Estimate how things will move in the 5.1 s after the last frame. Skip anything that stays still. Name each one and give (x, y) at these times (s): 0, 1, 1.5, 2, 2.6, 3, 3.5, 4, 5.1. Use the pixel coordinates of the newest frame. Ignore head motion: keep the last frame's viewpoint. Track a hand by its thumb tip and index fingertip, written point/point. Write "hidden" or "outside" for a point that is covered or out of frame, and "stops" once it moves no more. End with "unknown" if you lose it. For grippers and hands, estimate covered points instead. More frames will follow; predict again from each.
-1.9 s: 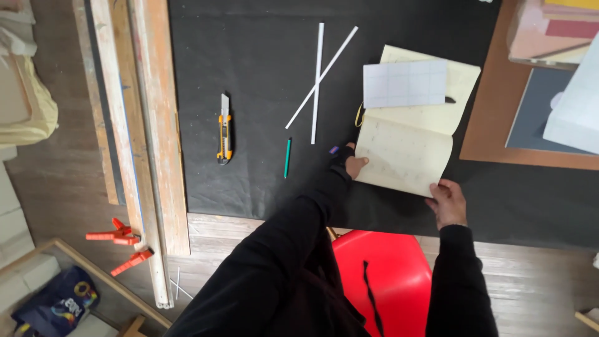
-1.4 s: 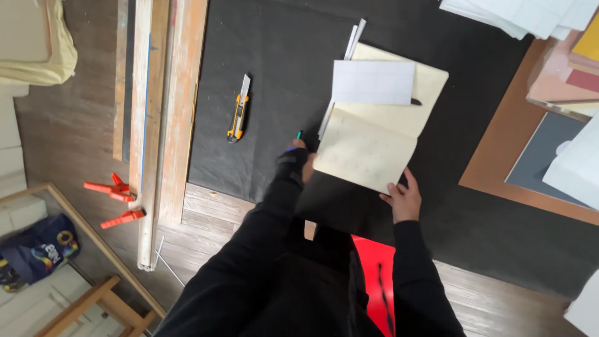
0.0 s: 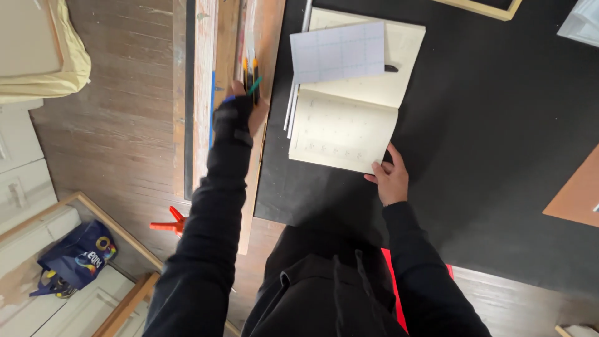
open cream notebook: (349, 96) (357, 82) (333, 43) (333, 43) (316, 64) (307, 40) (247, 13) stops
small grid backing paper: (338, 52) (346, 36) outside outside (290, 21) hidden hidden hidden hidden
black pen: (390, 68) (397, 53) (373, 12) (373, 12) (347, 20) hidden hidden hidden hidden
green pen: (254, 87) (268, 120) (263, 123) stops
yellow and black utility knife: (250, 75) (271, 105) (252, 70) stops
light wooden frame: (482, 6) (482, 6) (397, 18) (335, 27) (325, 53) (322, 41) hidden hidden (387, 37)
large brown sheet: (578, 197) (578, 197) (578, 197) (578, 197) (578, 197) (578, 197) (578, 197) (578, 197) outside
blue-grey print of a seated figure: (543, 186) (543, 186) (543, 186) (543, 186) (543, 186) (543, 186) (543, 186) (543, 186) (523, 230)
large white sheet with green grid: (577, 161) (577, 161) (577, 161) (577, 161) (577, 161) (577, 161) (577, 161) (577, 161) (515, 211)
clear plastic sleeve of prints: (554, 115) (554, 115) (554, 115) (554, 115) (554, 115) (554, 115) (554, 115) (554, 115) (546, 188)
left hand: (251, 85)/(244, 91) (269, 133)/(255, 127) (291, 162)/(281, 151) (287, 165)/(286, 157) (290, 156)/(295, 142) (284, 99)/(291, 85) (266, 78)/(268, 63) (267, 173)/(269, 167) (423, 223)/(422, 201)
right hand: (375, 163)/(388, 143) (385, 149)/(387, 134) (470, 24)/(480, 20) (321, 125)/(312, 116) (340, 190)/(340, 184) (350, 233)/(351, 226) (352, 250)/(353, 244) (357, 265)/(358, 259) (550, 275)/(555, 270)

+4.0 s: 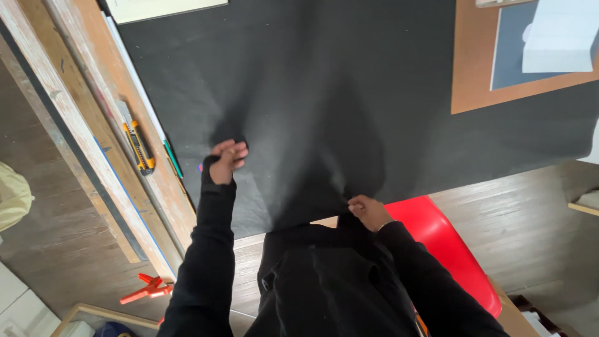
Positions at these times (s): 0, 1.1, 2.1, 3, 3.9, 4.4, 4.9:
large brown sheet: (524, 42) (520, 90) (464, 140) (408, 104) (427, 102) (449, 55) (450, 53)
blue-grey print of a seated figure: (529, 45) (563, 105) (441, 172) (364, 90) (373, 80) (394, 42) (397, 23)
large white sheet with green grid: (560, 33) (574, 94) (451, 172) (368, 119) (376, 117) (410, 66) (413, 55)
clear plastic sleeve of prints: (501, 3) (551, 54) (533, 142) (462, 117) (476, 102) (491, 54) (473, 71)
yellow print of a pink figure: hidden hidden (524, 114) (476, 119) (486, 112) (505, 61) (492, 68)
left hand: (230, 148)/(232, 142) (403, 144)/(396, 124) (338, 150)/(328, 135) (280, 135)/(281, 130) (286, 131)/(286, 130) (304, 93)/(305, 88) (320, 68)/(315, 48)
right hand: (351, 207)/(351, 202) (555, 152)/(560, 146) (403, 225)/(403, 222) (394, 228)/(392, 229) unknown

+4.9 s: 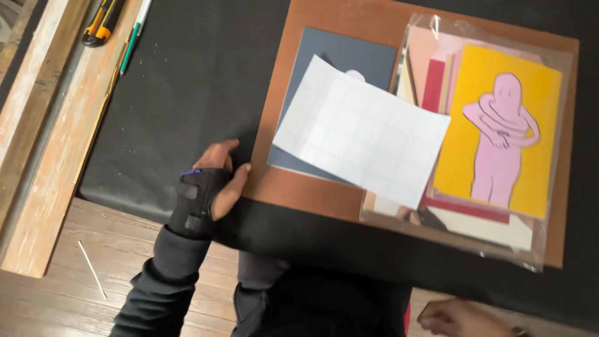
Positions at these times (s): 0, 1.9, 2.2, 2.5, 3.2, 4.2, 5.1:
blue-grey print of a seated figure: (335, 101) hidden hidden (391, 92) (364, 103) (367, 112) (361, 110)
large white sheet with green grid: (360, 131) (410, 189) stops
yellow print of a pink figure: (501, 131) (487, 124) stops
left hand: (245, 167)/(235, 143) (339, 211)/(333, 184) (260, 126)/(253, 92) (279, 114)/(294, 94) (288, 124)/(298, 113) (280, 123)/(296, 112) (280, 120)/(294, 107)

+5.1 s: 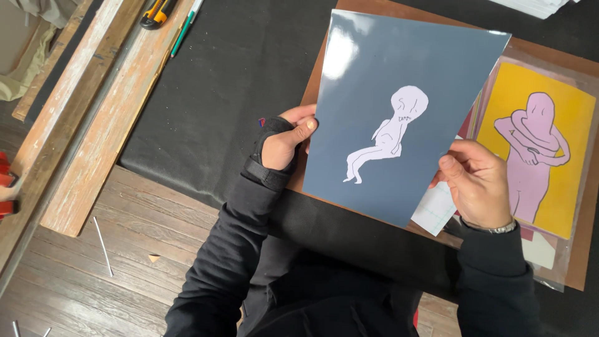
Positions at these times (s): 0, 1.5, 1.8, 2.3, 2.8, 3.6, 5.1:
blue-grey print of a seated figure: (393, 122) (395, 121) (391, 118) (386, 110) (382, 111) (377, 108) hidden
left hand: (313, 118)/(327, 107) (314, 118)/(329, 108) (311, 118)/(326, 109) (304, 117)/(317, 108) (303, 117)/(317, 107) (301, 110)/(315, 97) (282, 55)/(286, 49)
right hand: (445, 158)/(439, 149) (443, 158)/(436, 146) (442, 154)/(436, 142) (442, 143)/(435, 129) (441, 137)/(433, 127) (441, 132)/(435, 122) unknown

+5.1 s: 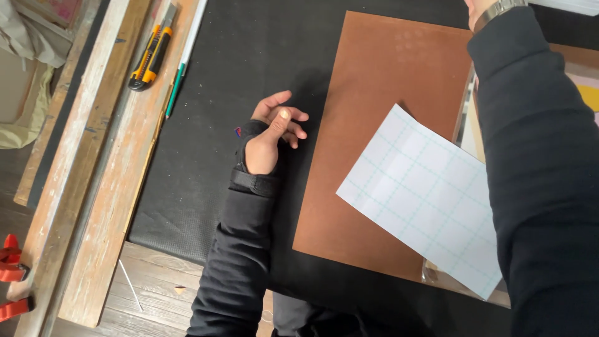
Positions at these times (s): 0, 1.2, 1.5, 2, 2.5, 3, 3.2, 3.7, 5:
large white sheet with green grid: (431, 197) (431, 197) (431, 197) (431, 197) (400, 198) (414, 215) (420, 216) (532, 320) (532, 320)
clear plastic sleeve of prints: (473, 140) (473, 140) (473, 140) (473, 140) (521, 214) (546, 280) (517, 266) (598, 317) (592, 273)
yellow print of a pink figure: (588, 96) (588, 96) (588, 96) (588, 96) (585, 246) outside outside outside (545, 222)
left hand: (283, 107)/(289, 94) outside/(526, 323) outside/(496, 329) (475, 330)/(470, 325) (460, 281)/(464, 264) (461, 261)/(470, 245) (447, 258)/(458, 243) (509, 237)/(528, 224) (463, 253)/(483, 221)

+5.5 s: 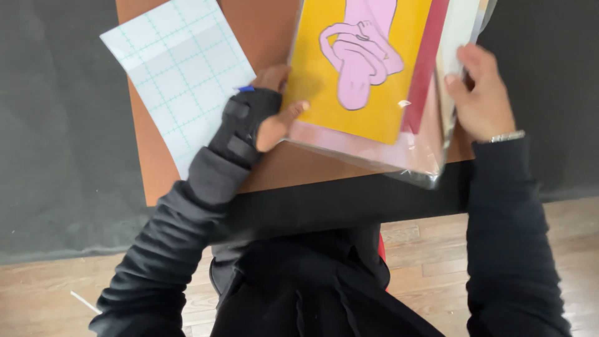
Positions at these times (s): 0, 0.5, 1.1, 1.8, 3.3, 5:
large white sheet with green grid: (187, 80) (187, 80) (187, 80) (187, 80) (187, 80) (55, 172)
clear plastic sleeve of prints: (384, 51) (374, 46) (378, 49) (377, 46) (388, 48) (412, 147)
left hand: (302, 103)/(289, 68) (350, 159)/(350, 123) (354, 139)/(354, 136) (370, 137)/(367, 131) (376, 138)/(375, 131) (76, 149)/(74, 135)
right hand: (451, 76)/(469, 46) (457, 42)/(462, 27) (402, 171)/(401, 158) (400, 117)/(435, 109) (452, 116)/(436, 113) (478, 115)/(455, 121)

